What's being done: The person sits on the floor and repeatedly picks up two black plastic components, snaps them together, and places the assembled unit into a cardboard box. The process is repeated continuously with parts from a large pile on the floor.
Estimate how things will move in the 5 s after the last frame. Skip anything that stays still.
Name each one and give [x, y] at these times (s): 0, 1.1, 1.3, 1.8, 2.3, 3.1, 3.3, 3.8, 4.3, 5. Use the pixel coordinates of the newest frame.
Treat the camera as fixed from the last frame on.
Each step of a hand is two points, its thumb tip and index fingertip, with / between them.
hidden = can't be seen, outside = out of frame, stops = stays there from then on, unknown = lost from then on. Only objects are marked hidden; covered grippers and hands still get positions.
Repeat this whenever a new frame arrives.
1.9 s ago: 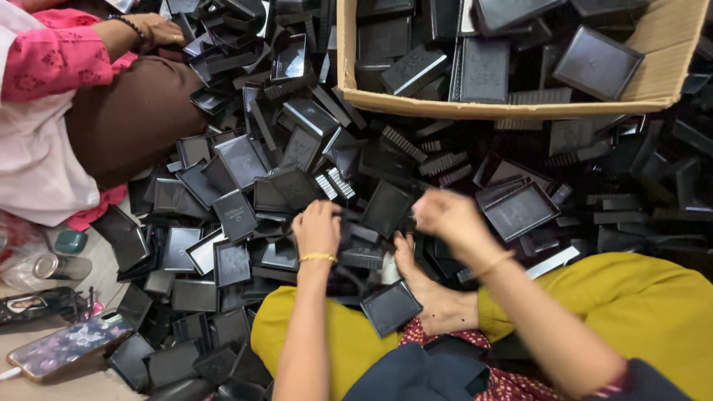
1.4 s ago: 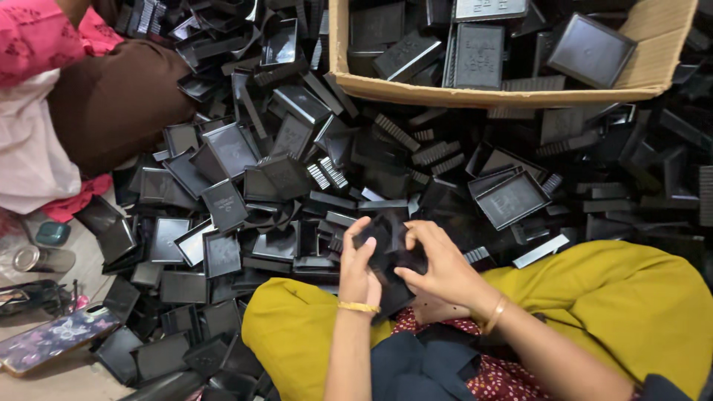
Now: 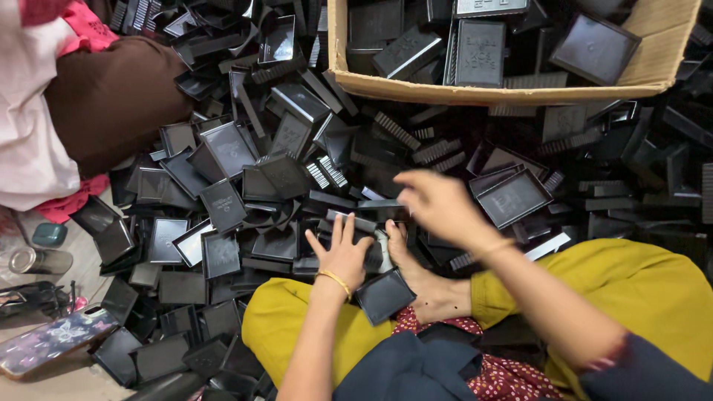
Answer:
black plastic tray half: hidden [390, 259] [395, 277] [535, 43] hidden hidden hidden hidden hidden hidden
black ribbed plastic lid: hidden [406, 254] [400, 267] [535, 36] hidden hidden hidden hidden hidden hidden
black plastic tray half: hidden hidden hidden hidden hidden [384, 246] [386, 255] [392, 284] [412, 196] [446, 53]
black ribbed plastic lid: hidden hidden hidden hidden [486, 198] [398, 235] [397, 248] [395, 269] hidden hidden
black plastic tray half: hidden hidden hidden hidden hidden hidden hidden hidden [339, 144] [383, 249]
black ribbed plastic lid: hidden hidden hidden hidden hidden hidden hidden hidden [386, 147] [401, 239]
left hand: [356, 262]/[369, 239] [362, 241]/[386, 226] [366, 232]/[378, 242] [381, 219]/[384, 206] [365, 207]/[369, 197] [350, 221]/[370, 199] [353, 228]/[372, 205] [360, 234]/[360, 249] [356, 177]/[351, 165] [350, 231]/[374, 207]
right hand: [405, 196]/[403, 174] [402, 290]/[412, 241] [414, 286]/[400, 280] [485, 174]/[490, 154] [490, 218]/[479, 179] [405, 276]/[406, 228] [400, 288]/[399, 241] [406, 288]/[424, 280] [393, 186]/[398, 158] [400, 270]/[408, 213]

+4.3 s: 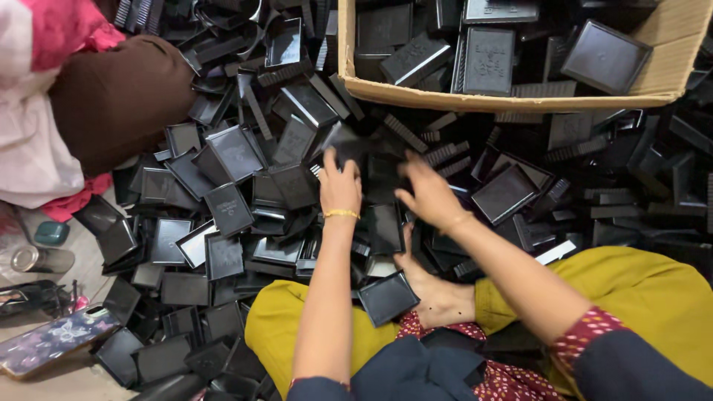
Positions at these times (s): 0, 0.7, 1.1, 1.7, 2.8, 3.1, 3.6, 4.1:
black plastic tray half: [418, 202] [454, 60] stops
black plastic tray half: [343, 147] [386, 253] [398, 259] [507, 59] hidden hidden hidden hidden
black ribbed plastic lid: [390, 150] [404, 243] [406, 251] [506, 52] hidden hidden hidden hidden
black plastic tray half: hidden [361, 163] [361, 163] [363, 161] [408, 257] [415, 259] [418, 267] [409, 204]
black ribbed plastic lid: hidden hidden hidden hidden [437, 247] [445, 249] [427, 264] [414, 195]
left hand: [360, 179]/[354, 167] [354, 234]/[377, 211] [372, 228]/[388, 222] [362, 159]/[337, 145] [396, 228]/[416, 220] [392, 226]/[403, 205] [397, 236]/[422, 218] [367, 197]/[372, 192]
right hand: [396, 189]/[401, 161] [403, 275]/[411, 217] [416, 269]/[401, 248] [493, 146]/[477, 127] [436, 278]/[429, 236] [448, 264]/[455, 218] [433, 280]/[431, 238] [430, 216]/[443, 205]

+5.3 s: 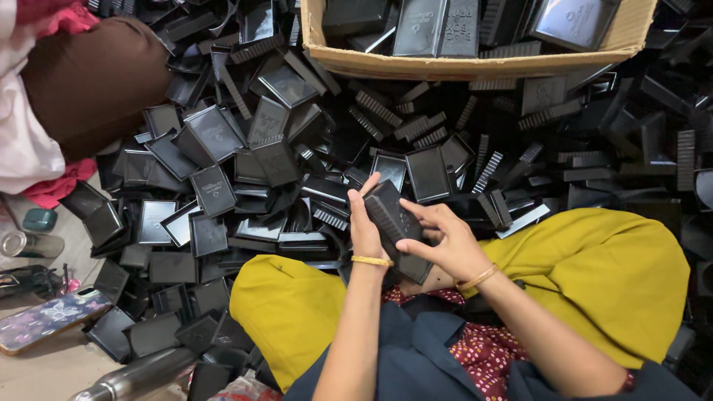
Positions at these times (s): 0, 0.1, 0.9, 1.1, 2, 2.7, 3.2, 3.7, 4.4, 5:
black plastic tray half: hidden hidden hidden [332, 196] [367, 215] [379, 250] hidden hidden hidden hidden
black ribbed plastic lid: hidden hidden hidden hidden [386, 213] [385, 239] hidden hidden hidden hidden
black plastic tray half: hidden hidden hidden hidden hidden hidden [323, 192] [343, 190] [373, 228] [376, 238]
black ribbed plastic lid: hidden hidden hidden hidden hidden hidden hidden [418, 225] [392, 220] [379, 227]
left hand: [349, 193]/[376, 175] [349, 196]/[378, 178] [328, 197]/[333, 184] [338, 213]/[345, 189] [335, 195]/[357, 172] [350, 208]/[349, 228] [336, 209]/[324, 205] [347, 204]/[338, 168] [341, 202]/[364, 181] [334, 200]/[357, 213]
right hand: [401, 249]/[404, 202] [402, 254]/[404, 208] [447, 133]/[434, 123] [373, 211]/[350, 178] [392, 246]/[395, 206] [395, 258]/[403, 245] [424, 162]/[442, 131] [428, 223]/[427, 209] [403, 241]/[405, 213] [394, 263]/[404, 251]

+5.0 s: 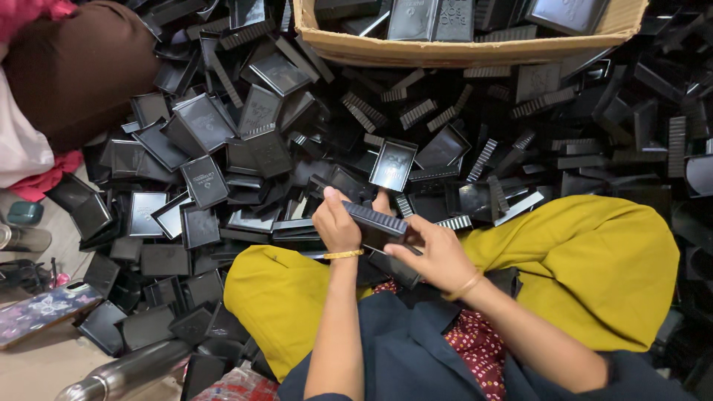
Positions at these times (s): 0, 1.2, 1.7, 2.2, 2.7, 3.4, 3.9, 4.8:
black plastic tray half: [371, 228] [461, 6] stops
black plastic tray half: hidden [343, 207] [362, 239] [378, 229] [372, 246] outside hidden hidden
black ribbed plastic lid: hidden [446, 164] [381, 204] [389, 226] [376, 237] [486, 118] outside outside
black plastic tray half: hidden hidden hidden hidden hidden [298, 220] [357, 225] [353, 199]
black ribbed plastic lid: hidden hidden hidden hidden hidden [328, 196] [377, 215] [355, 190]
left hand: [328, 191]/[351, 204] [313, 188]/[316, 171] [332, 198]/[347, 196] [346, 196]/[378, 186] [331, 211]/[348, 218] [274, 210]/[272, 196] [322, 200]/[353, 187] [307, 199]/[321, 197]
right hand: [389, 253]/[399, 241] [438, 187]/[448, 158] [382, 220]/[392, 211] [386, 247]/[392, 208] [387, 261]/[394, 245] [338, 210]/[342, 198] [376, 238]/[389, 212] [382, 204]/[387, 189]

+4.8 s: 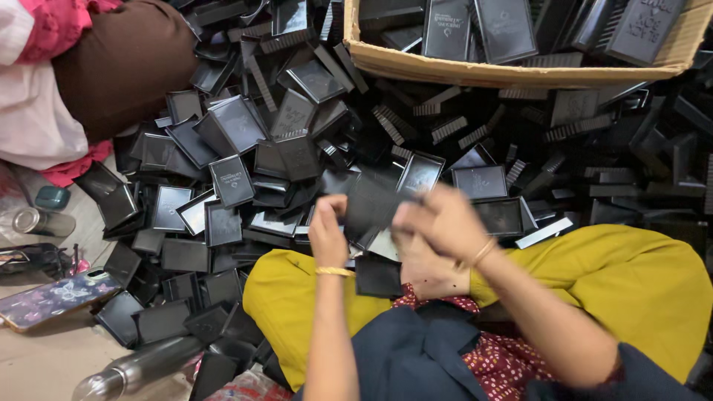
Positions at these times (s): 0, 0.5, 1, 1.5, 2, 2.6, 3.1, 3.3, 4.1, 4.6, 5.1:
black ribbed plastic lid: [379, 200] [637, 34] stops
black plastic tray half: hidden [351, 207] [360, 224] [373, 228] [392, 236] [402, 175] hidden hidden hidden hidden hidden
black ribbed plastic lid: hidden hidden [382, 218] [405, 222] [404, 233] [407, 169] hidden hidden hidden hidden hidden
black plastic tray half: hidden hidden hidden hidden [369, 204] [369, 204] [360, 196] [368, 200] [396, 239] [397, 252] [390, 175]
black ribbed plastic lid: hidden hidden hidden hidden hidden hidden [461, 180] [419, 180] [408, 234] [400, 241] hidden
left hand: [326, 205]/[340, 204] [344, 197]/[337, 183] [327, 202]/[348, 192] [344, 207]/[374, 187] [370, 214]/[390, 193] [343, 203]/[352, 207] [355, 197]/[357, 185] [341, 202]/[337, 190] [369, 205]/[397, 197] [362, 203]/[367, 219] [444, 207]/[430, 182]
right hand: [403, 216]/[408, 202] [375, 241]/[373, 237] [406, 228]/[411, 189] [400, 251]/[403, 210] [399, 244]/[407, 206] [428, 196]/[436, 198] [456, 188]/[458, 155] [435, 197]/[427, 177] [408, 248]/[411, 210] [405, 263]/[413, 251] [460, 200]/[450, 162]

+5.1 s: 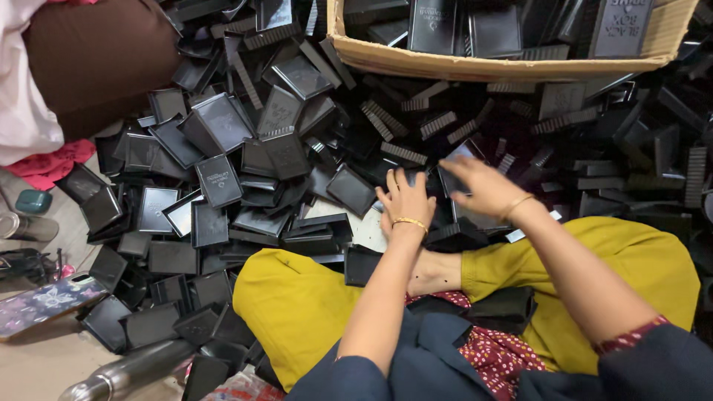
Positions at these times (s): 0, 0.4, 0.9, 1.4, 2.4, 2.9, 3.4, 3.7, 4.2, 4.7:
black plastic tray half: [380, 172] [373, 106] [363, 16] stops
black plastic tray half: [412, 182] [414, 210] [425, 230] [395, 225] [377, 214] hidden hidden hidden hidden hidden
black ribbed plastic lid: hidden [463, 171] [461, 177] [407, 224] [383, 208] hidden hidden hidden hidden hidden
black plastic tray half: hidden hidden hidden hidden hidden hidden [388, 226] [399, 229] [397, 240] hidden
black ribbed plastic lid: hidden hidden hidden hidden hidden [454, 204] [433, 216] [412, 224] [402, 232] hidden
left hand: [436, 203]/[421, 178] [419, 206]/[404, 194] [397, 222]/[393, 189] [369, 203]/[388, 187] [330, 198]/[352, 197] [367, 185]/[357, 188] [354, 197]/[380, 188] [378, 204]/[395, 187] [365, 188]/[368, 207] [423, 216]/[419, 206]
right hand: [451, 196]/[440, 158] [466, 199]/[468, 155] [462, 210]/[458, 185] [401, 259]/[414, 212] [405, 226]/[422, 214] [462, 204]/[467, 188] [418, 238]/[437, 197] [398, 237]/[418, 203] [409, 256]/[421, 248] [454, 181]/[440, 161]

